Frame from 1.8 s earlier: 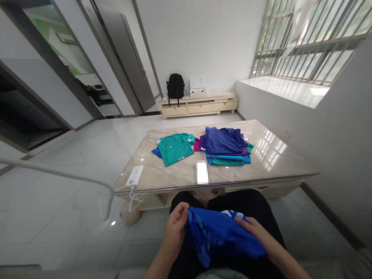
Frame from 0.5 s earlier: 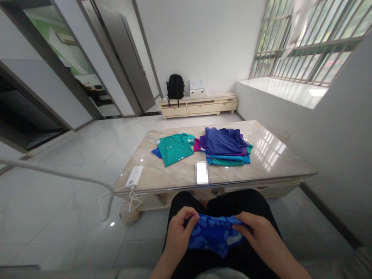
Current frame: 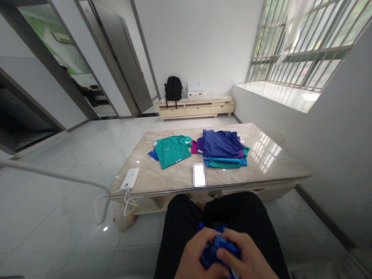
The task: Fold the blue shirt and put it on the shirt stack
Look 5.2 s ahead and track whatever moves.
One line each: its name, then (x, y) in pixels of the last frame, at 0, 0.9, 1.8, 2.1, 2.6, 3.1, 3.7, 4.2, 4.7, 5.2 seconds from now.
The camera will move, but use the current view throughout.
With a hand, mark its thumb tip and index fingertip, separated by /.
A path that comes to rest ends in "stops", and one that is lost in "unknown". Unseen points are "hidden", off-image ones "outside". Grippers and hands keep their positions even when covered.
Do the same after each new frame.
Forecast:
blue T-shirt with white lettering: (217, 247) (208, 234) (212, 254) (212, 258) (206, 255) (188, 231) (243, 229) (235, 235) (234, 228) (235, 223)
left hand: (227, 272)/(223, 242) (184, 218)/(190, 224) unknown
right hand: (217, 249)/(216, 249) (252, 216)/(247, 214) (236, 220)/(231, 220) (225, 233)/(221, 229) (220, 235)/(213, 233) (250, 209)/(244, 208) (262, 225)/(259, 212) (245, 231)/(242, 214) (252, 217)/(249, 211) (274, 202)/(274, 201)

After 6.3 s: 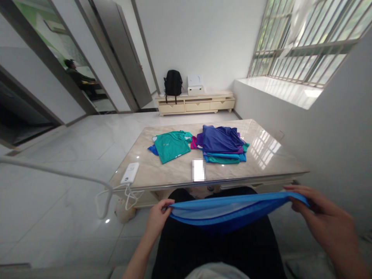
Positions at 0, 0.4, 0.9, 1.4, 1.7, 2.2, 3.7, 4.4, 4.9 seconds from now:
blue T-shirt with white lettering: (230, 212) (229, 209) (225, 209) (222, 208) (223, 208) (221, 212) (223, 234) (225, 225) (223, 229)
left hand: (172, 208)/(175, 203) (165, 203)/(167, 201) (151, 198)/(151, 197) (161, 201)/(158, 194) (156, 197)/(153, 194) (166, 199)/(166, 194) (218, 233)/(231, 206) (211, 227)/(218, 225) (224, 237)/(225, 223)
right hand: (291, 196)/(287, 191) (300, 195)/(295, 187) (302, 198)/(299, 189) (294, 200)/(291, 190) (294, 195)/(294, 189) (286, 201)/(284, 202) (226, 225)/(221, 224) (238, 210)/(238, 210) (230, 217)/(226, 216)

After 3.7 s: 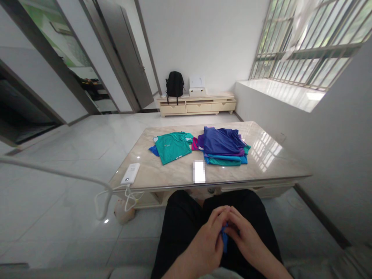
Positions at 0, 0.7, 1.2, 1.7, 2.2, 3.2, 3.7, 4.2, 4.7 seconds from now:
blue T-shirt with white lettering: (224, 238) (226, 229) (223, 233) (222, 236) (222, 240) (222, 230) (223, 220) (218, 225) (216, 226)
left hand: (219, 237)/(232, 209) (211, 231)/(219, 229) (225, 241)/(226, 227) (223, 236)/(227, 232) (221, 238)/(228, 237) (199, 231)/(206, 227) (197, 219)/(196, 218) (184, 226)/(189, 224) (183, 226)/(188, 220)
right hand: (227, 229)/(222, 228) (239, 214)/(239, 214) (231, 221)/(227, 220) (229, 226)/(224, 226) (229, 230)/(223, 230) (249, 213)/(245, 212) (260, 205)/(257, 202) (252, 214)/(248, 214) (252, 214)/(247, 213)

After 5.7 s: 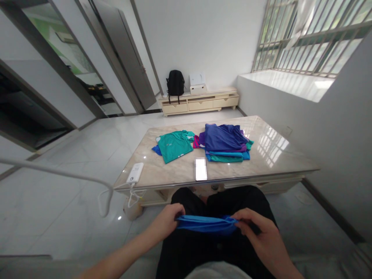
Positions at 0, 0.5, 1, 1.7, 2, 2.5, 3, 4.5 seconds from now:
blue T-shirt with white lettering: (207, 225) (205, 234) (215, 227) (219, 235) (216, 226) (220, 230) (230, 236) (231, 224)
left hand: (174, 223)/(183, 220) (179, 235)/(183, 232) (187, 237)/(193, 231) (190, 259)/(192, 266) (181, 237)/(176, 245) (175, 234)/(163, 247) (183, 241)/(177, 249) (184, 237)/(187, 239)
right hand: (237, 222)/(233, 221) (235, 221)/(231, 222) (252, 204)/(250, 202) (250, 206)/(247, 206) (252, 206)/(249, 205) (273, 213)/(270, 211) (282, 223)/(280, 218) (278, 203)/(276, 200)

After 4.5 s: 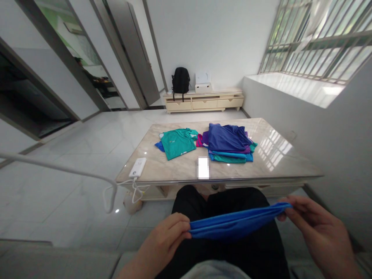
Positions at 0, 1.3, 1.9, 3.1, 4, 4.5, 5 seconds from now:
blue T-shirt with white lettering: (235, 223) (241, 225) (234, 221) (229, 173) (236, 128) (237, 170) (241, 159)
left hand: (189, 233)/(191, 235) (205, 239)/(206, 245) (199, 238)/(195, 238) (202, 137)/(201, 142) (227, 111)/(226, 114) (217, 200)/(217, 205) (230, 135)/(229, 138)
right hand: (284, 206)/(282, 202) (277, 206)/(276, 203) (279, 202)/(278, 199) (265, 147)/(271, 149) (284, 110)/(289, 113) (279, 213)/(278, 216) (274, 143)/(278, 144)

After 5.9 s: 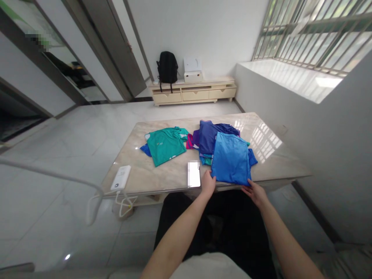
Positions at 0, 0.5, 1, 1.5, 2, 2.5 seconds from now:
blue T-shirt with white lettering: (231, 160) (239, 193) (228, 147) (225, 120) (221, 137) (221, 137)
left hand: (215, 177)/(213, 172) (217, 205)/(213, 189) (208, 119)/(208, 117) (213, 124)/(212, 122) (171, 155)/(171, 152) (167, 159)/(166, 160)
right hand: (245, 179)/(247, 181) (270, 206)/(269, 206) (266, 122)/(263, 125) (245, 124)/(243, 126) (249, 198)/(251, 200) (254, 210)/(255, 209)

